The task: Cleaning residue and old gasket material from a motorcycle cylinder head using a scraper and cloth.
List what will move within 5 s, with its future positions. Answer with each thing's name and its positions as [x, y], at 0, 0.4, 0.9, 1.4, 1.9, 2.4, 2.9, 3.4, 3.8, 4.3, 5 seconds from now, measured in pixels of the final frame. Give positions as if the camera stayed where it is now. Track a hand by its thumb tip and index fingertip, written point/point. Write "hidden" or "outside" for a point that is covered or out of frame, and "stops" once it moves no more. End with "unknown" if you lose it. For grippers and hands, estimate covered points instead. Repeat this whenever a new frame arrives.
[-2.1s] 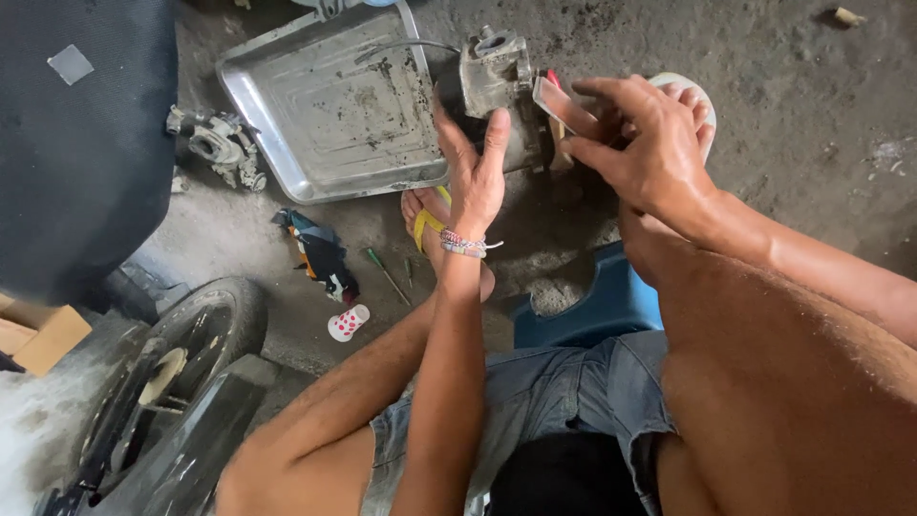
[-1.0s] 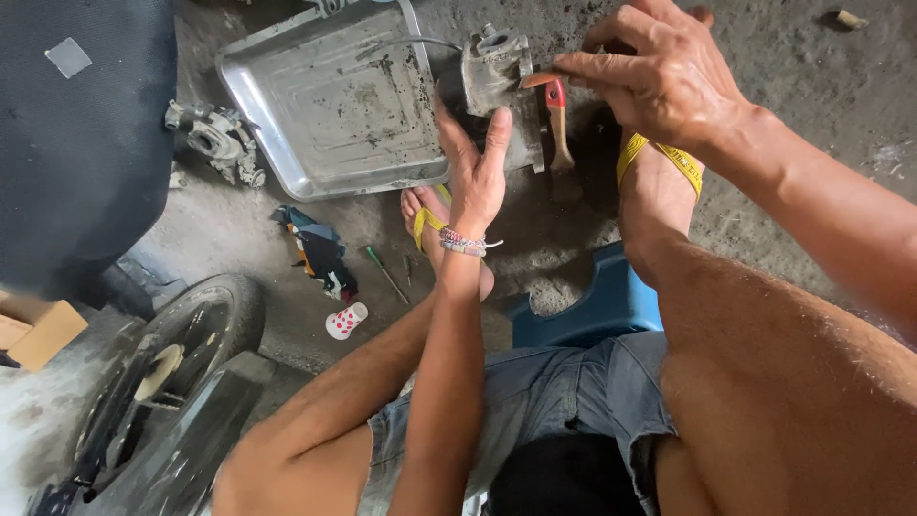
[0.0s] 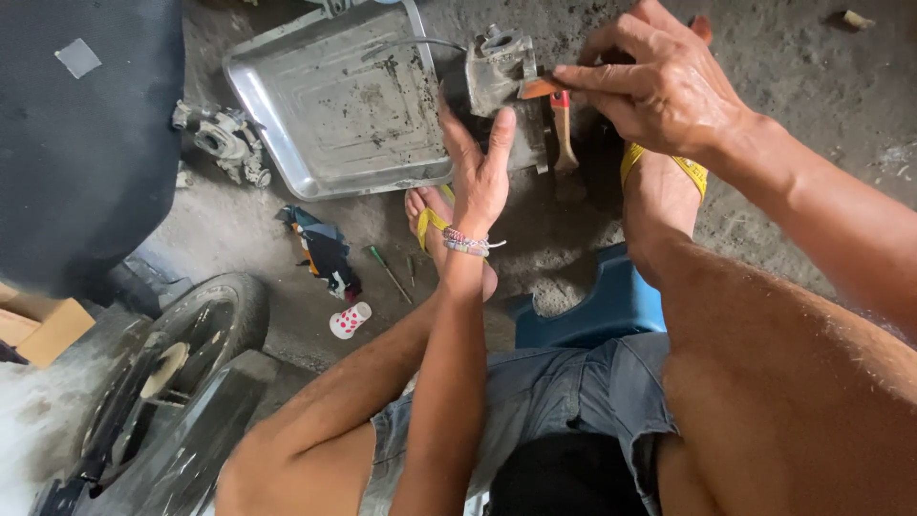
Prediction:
scraper knife with brown handle: [599, 72] [601, 68] [599, 67] [600, 74] [602, 80] [593, 83] [621, 65] [717, 38] stops
paintbrush with red-tipped handle: [565, 139] [565, 139] [565, 139] [565, 139] [565, 139] [565, 139] [565, 139] [565, 139] [559, 124] [573, 135] [560, 175]
left hand: [502, 116]/[439, 88] [504, 117]/[440, 85] [500, 117]/[439, 89] [501, 118]/[438, 88] [499, 117]/[436, 92] [499, 118]/[436, 92] [500, 118]/[437, 90] [464, 119]/[429, 108] [475, 115]/[437, 92] [480, 109]/[438, 94] [455, 113]/[433, 99]
right hand: [578, 86]/[557, 67] [576, 86]/[563, 64] [578, 78]/[560, 64] [587, 86]/[577, 61] [577, 83]/[563, 65] [579, 79]/[557, 65] [607, 71]/[601, 57] [550, 145]/[613, 136] [558, 149]/[586, 140] [545, 137]/[529, 114] [545, 172]/[533, 157]

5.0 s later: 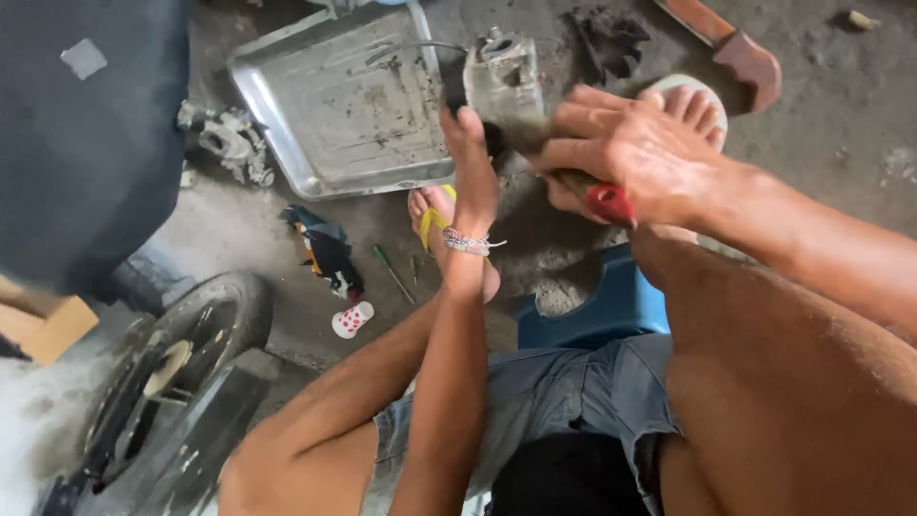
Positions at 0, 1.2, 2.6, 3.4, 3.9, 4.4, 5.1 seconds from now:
scraper knife with brown handle: [728, 40] [728, 40] [540, 151] [552, 67] [545, 130] [545, 143] [568, 114]
paintbrush with red-tipped handle: [573, 178] [614, 143] [593, 150] stops
left hand: [463, 116]/[440, 102] [474, 117]/[452, 92] [483, 122]/[446, 87] [485, 121]/[448, 85] [486, 120]/[449, 87] [486, 119]/[449, 87] [478, 123]/[447, 90]
right hand: [554, 175]/[542, 160] [584, 171]/[649, 133] [520, 110]/[528, 85] [529, 60]/[518, 31] [498, 72]/[508, 68] [500, 77]/[499, 71] [524, 92]/[513, 60]

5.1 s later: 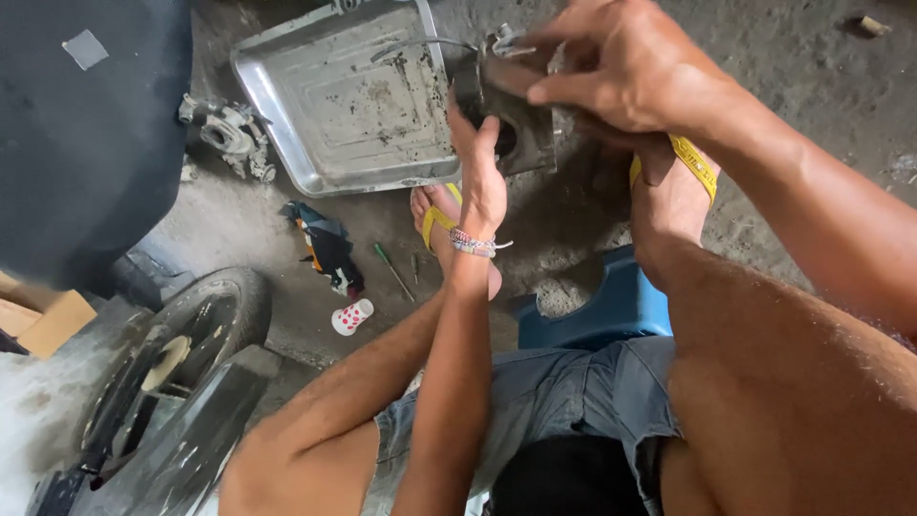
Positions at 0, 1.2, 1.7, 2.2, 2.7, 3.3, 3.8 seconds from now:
scraper knife with brown handle: [576, 115] [599, 24] hidden hidden hidden hidden [698, 31]
left hand: [484, 122]/[451, 88] [494, 121]/[454, 83] [501, 117]/[459, 75] [502, 114]/[458, 77] [507, 112]/[459, 76] [503, 114]/[457, 76] [501, 116]/[457, 78]
right hand: [531, 91]/[520, 58] [520, 42]/[543, 35] [515, 39]/[556, 57] [521, 42]/[546, 60] [544, 33]/[568, 77] [547, 49]/[566, 55] [539, 76]/[546, 66]

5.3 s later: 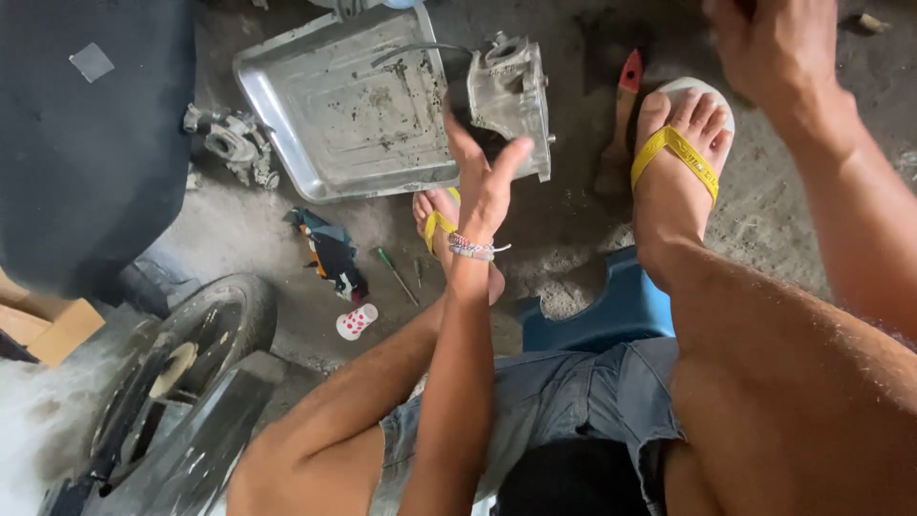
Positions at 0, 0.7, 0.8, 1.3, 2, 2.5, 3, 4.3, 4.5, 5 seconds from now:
grey metal cylinder head: [507, 103] [515, 97] [517, 92] [517, 100] [518, 84] [536, 88] [531, 91] [511, 95] [516, 103] [529, 101]
paintbrush with red-tipped handle: [623, 118] [644, 94] [675, 99] [628, 17] [594, 104] [620, 102] [644, 26] [564, 156] [583, 172] [575, 195]
left hand: [522, 141]/[450, 88] [542, 130]/[456, 79] [542, 132]/[457, 81] [541, 131]/[456, 80] [566, 155]/[459, 75] [573, 142]/[466, 75] [563, 144]/[455, 80] [539, 201]/[484, 60] [534, 212]/[488, 61] [532, 193]/[502, 53]

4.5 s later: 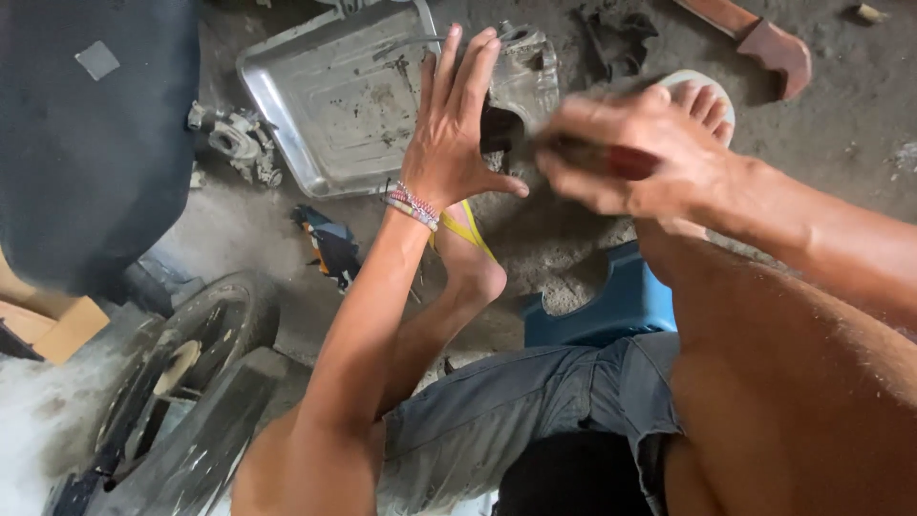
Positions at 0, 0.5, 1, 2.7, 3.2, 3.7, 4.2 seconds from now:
grey metal cylinder head: [521, 92] [534, 91] [523, 87] [509, 98] [494, 105] [509, 98] [498, 117]
paintbrush with red-tipped handle: [590, 153] [582, 178] [605, 145] [628, 75] [580, 51] [536, 30] [523, 43]
left hand: [540, 202]/[493, 49] [537, 184]/[507, 42] [551, 186]/[495, 47] [543, 191]/[471, 55] [527, 148]/[432, 83] [554, 139]/[452, 62] [545, 138]/[477, 54]
right hand: [552, 162]/[548, 143] [552, 187]/[539, 162] [574, 160]/[550, 128] [580, 73]/[590, 15] unknown

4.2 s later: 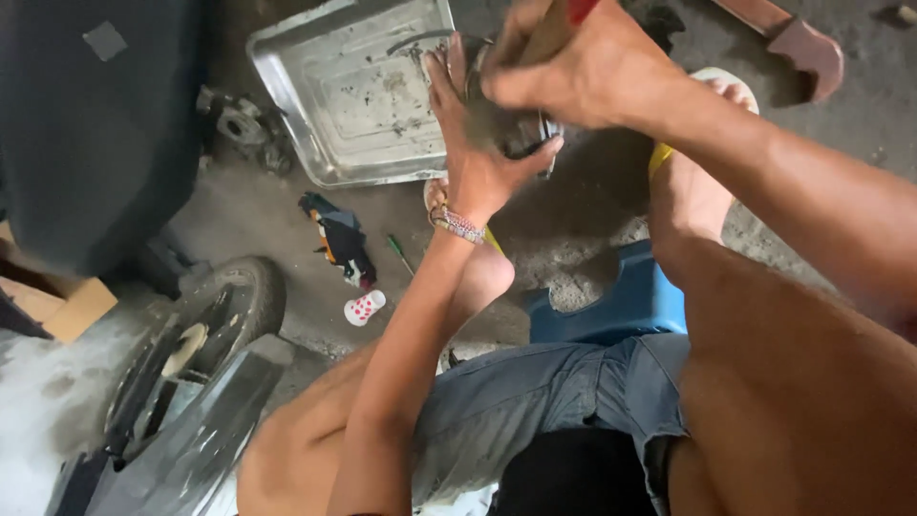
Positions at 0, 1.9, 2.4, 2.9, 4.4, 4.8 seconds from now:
grey metal cylinder head: [513, 115] [516, 95] [518, 92] [513, 91] [535, 96] [520, 110]
paintbrush with red-tipped handle: [545, 43] [649, 76] stops
black curved plastic piece: [659, 26] hidden [710, 36] stops
left hand: [561, 138]/[494, 49] [561, 160]/[483, 52] [552, 127]/[490, 47] [519, 104]/[472, 38] [515, 106]/[496, 45] [501, 102]/[489, 59]

